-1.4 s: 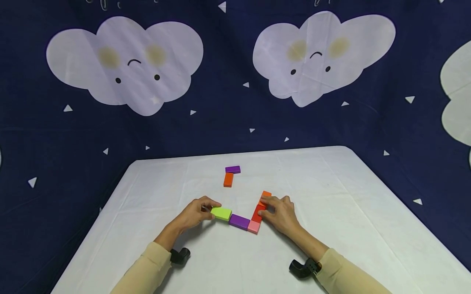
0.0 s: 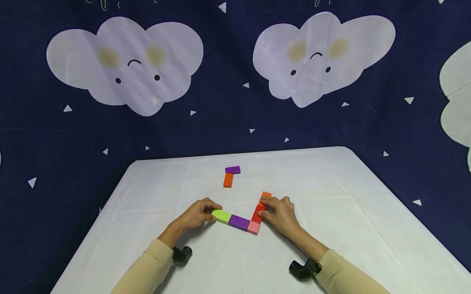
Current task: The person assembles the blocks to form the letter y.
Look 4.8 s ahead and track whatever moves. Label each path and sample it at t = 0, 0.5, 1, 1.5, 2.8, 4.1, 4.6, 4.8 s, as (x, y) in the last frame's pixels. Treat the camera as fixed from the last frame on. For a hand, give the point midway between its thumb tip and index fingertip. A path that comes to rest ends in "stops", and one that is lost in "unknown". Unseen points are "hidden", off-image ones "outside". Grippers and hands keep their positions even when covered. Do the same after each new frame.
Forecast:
left hand: (219, 215) (218, 215) (219, 215) (219, 214) (224, 181) (228, 183) (223, 183) (222, 183)

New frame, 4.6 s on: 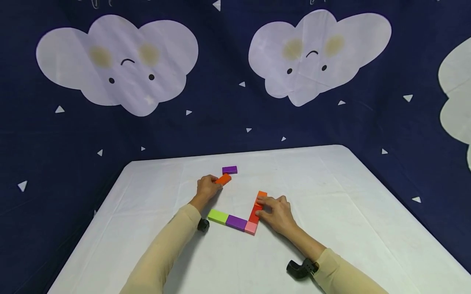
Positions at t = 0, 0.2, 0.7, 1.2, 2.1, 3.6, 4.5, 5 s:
orange block: (223, 180) (221, 181) (219, 184) (219, 184) (218, 180) (240, 243) (243, 250) (242, 249)
left hand: (220, 184) (218, 184) (218, 184) (220, 183) (220, 181) (242, 244) (246, 252) (244, 249)

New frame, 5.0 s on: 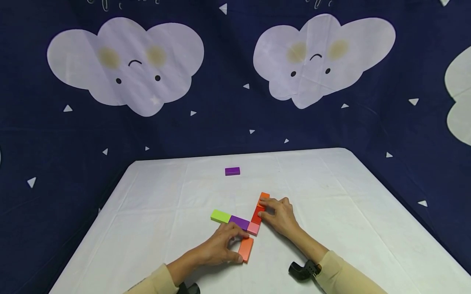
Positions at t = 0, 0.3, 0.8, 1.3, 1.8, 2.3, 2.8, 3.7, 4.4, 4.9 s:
left hand: (247, 250) (247, 247) (248, 245) (248, 244) (248, 244) (247, 244) (246, 230) (230, 173) (225, 167) (226, 169)

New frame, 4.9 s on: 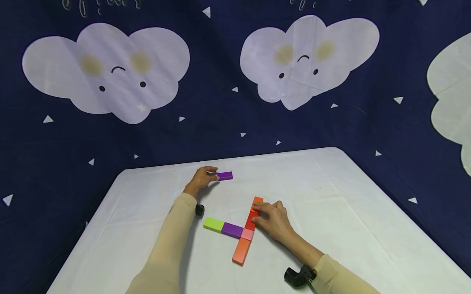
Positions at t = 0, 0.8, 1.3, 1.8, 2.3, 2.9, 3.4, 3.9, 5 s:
purple block: (224, 176) (221, 177) (215, 175) (216, 178) (215, 199) (216, 239) (215, 259) (219, 273) (219, 275)
left hand: (218, 174) (217, 178) (212, 177) (212, 180) (211, 202) (213, 243) (212, 262) (217, 279) (222, 272)

